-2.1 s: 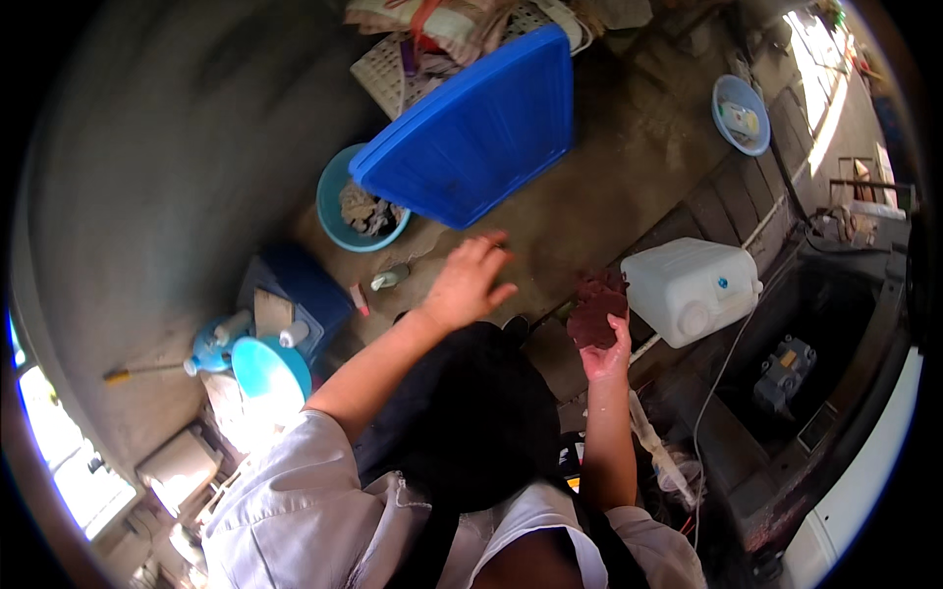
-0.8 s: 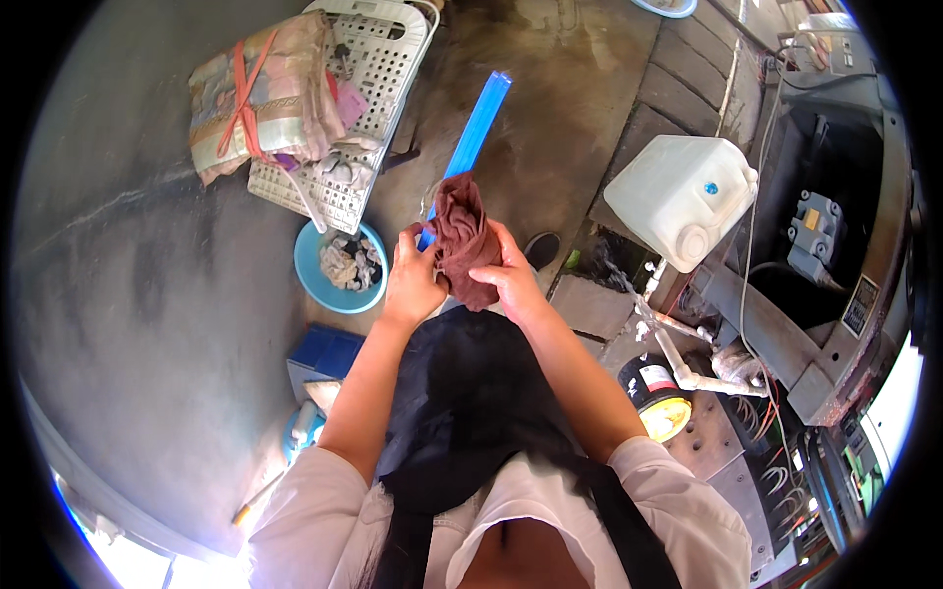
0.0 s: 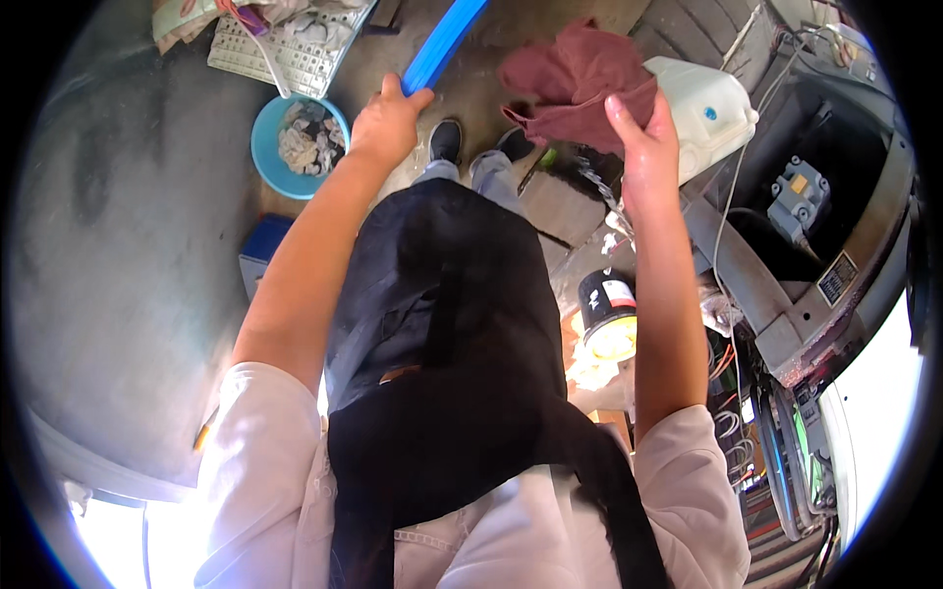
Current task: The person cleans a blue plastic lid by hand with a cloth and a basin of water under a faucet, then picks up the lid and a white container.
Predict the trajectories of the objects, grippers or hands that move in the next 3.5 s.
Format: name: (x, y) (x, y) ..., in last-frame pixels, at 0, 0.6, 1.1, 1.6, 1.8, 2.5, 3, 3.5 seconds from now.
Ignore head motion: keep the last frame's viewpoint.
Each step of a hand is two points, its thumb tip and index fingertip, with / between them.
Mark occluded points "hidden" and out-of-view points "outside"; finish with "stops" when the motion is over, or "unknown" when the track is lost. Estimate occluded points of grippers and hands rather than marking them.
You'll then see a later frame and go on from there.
blue plastic lid: (435, 52) (426, 22) (399, 28) (462, 33) (461, 36) outside outside hidden
maroon cloth: (579, 88) (374, 50) (371, 49) (420, 68) (404, 68) outside outside hidden
white plastic jerrycan: (701, 115) (701, 115) (701, 115) (701, 115) (701, 115) (688, 125) (692, 121) (724, 70)
left hand: (404, 117)/(428, 98) (422, 129)/(390, 91) (413, 100)/(358, 58) (407, 90)/(371, 53) (397, 85)/(359, 50) outside outside unknown
right hand: (603, 98)/(611, 65) (384, 70)/(386, 43) (391, 40)/outside (585, 213)/(594, 201) (626, 199)/(634, 193) (688, 124)/(683, 129) (677, 129)/(675, 135) (709, 82)/(703, 92)

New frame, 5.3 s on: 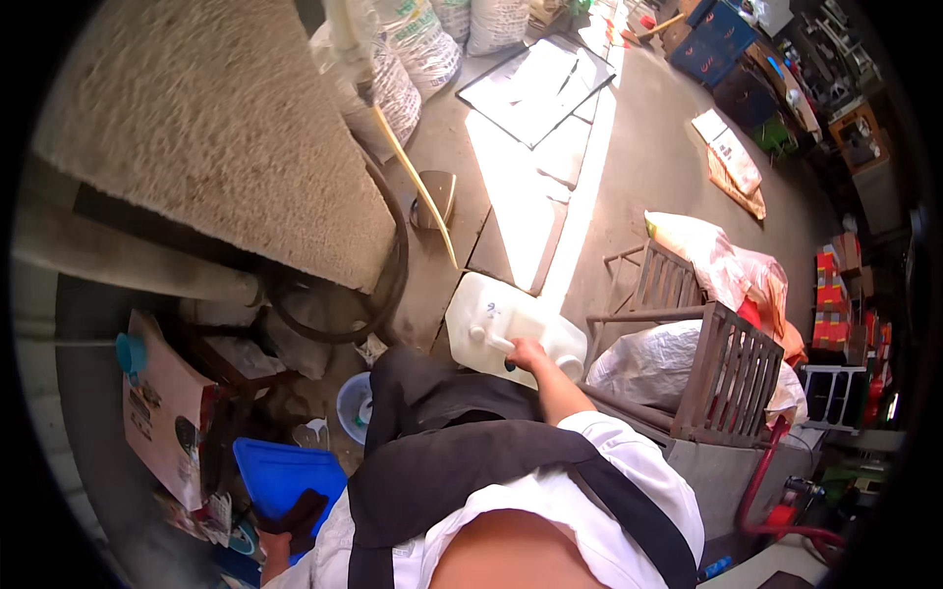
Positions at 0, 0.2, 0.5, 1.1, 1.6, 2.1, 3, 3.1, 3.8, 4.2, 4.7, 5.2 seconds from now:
blue plastic lid: (295, 486) (296, 445) (334, 370) (391, 279) (462, 247) (532, 272) (557, 153) (557, 113) (630, 45) (681, 52) (694, 75) (700, 82)
maroon cloth: (295, 518) (292, 477) hidden hidden hidden (566, 301) (576, 164) (567, 114) (620, 38) (669, 40) (685, 61) (702, 74)
white plastic jerrycan: (513, 330) (524, 320) (558, 283) (585, 228) (608, 182) (613, 172) (664, 169) (669, 175) (678, 158) (674, 170) (690, 148) (661, 173)
left hand: (290, 527)/(255, 501) (283, 496)/(249, 466) (312, 421)/(282, 389) (408, 281)/(375, 249) (475, 259)/(435, 243) (589, 309)/(537, 304) (591, 155)/(554, 139) (573, 104)/(548, 84) (628, 43)/(615, 28) (679, 49)/(666, 35) (685, 60)/(684, 55) (702, 66)/(708, 68)
right hand: (509, 362)/(509, 351) (520, 345)/(521, 337) (553, 301)/(554, 295) (585, 240)/(583, 238) (613, 196)/(609, 196) (616, 177)/(611, 178) (666, 165)/(665, 169) (673, 172)/(675, 177) (691, 168)/(690, 176) (683, 186)/(680, 188) (696, 146)/(695, 151) (660, 154)/(647, 155)

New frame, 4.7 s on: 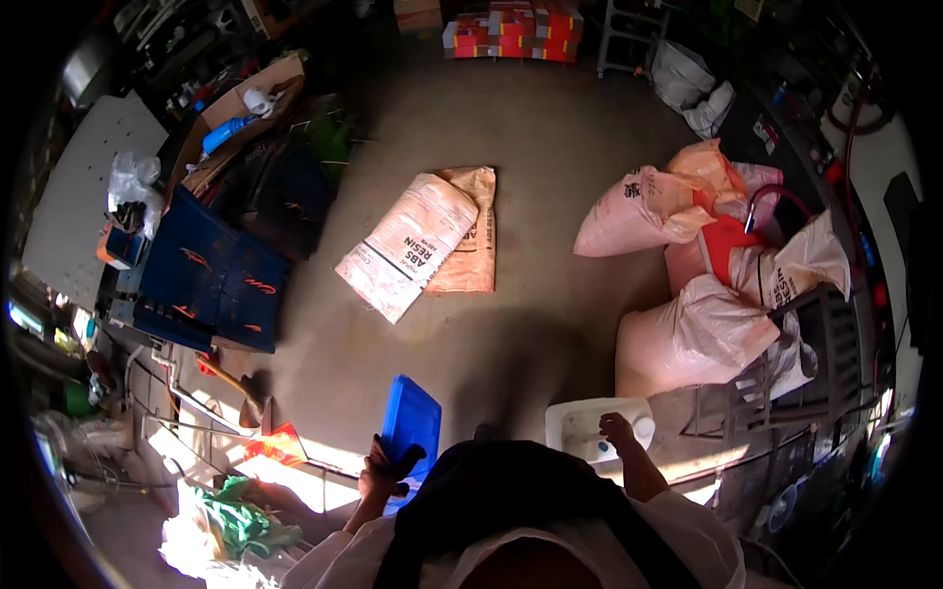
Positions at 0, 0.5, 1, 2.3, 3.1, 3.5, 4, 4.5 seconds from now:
blue plastic lid: (411, 437) (396, 404) (408, 351) (386, 308) (403, 256) (405, 215) (392, 173) (387, 144)
maroon cloth: (393, 465) (376, 404) (385, 359) (366, 318) (383, 264) (387, 215) (378, 169) (376, 139)
white plastic jerrycan: (597, 428) (599, 430) (596, 431) (552, 341) (552, 337) (556, 291) (536, 213) (515, 157)
left hand: (397, 471)/(368, 462) (361, 412)/(350, 390) (376, 355)/(369, 345) (358, 321)/(343, 306) (374, 263)/(359, 250) (377, 210)/(370, 206) (369, 164)/(361, 163) (379, 137)/(369, 140)
right hand: (599, 425)/(599, 420) (596, 453)/(595, 464) (613, 445)/(610, 449) (549, 357)/(557, 362) (551, 358)/(560, 364) (552, 293)/(559, 298) (539, 221)/(544, 223) (523, 158)/(531, 160)

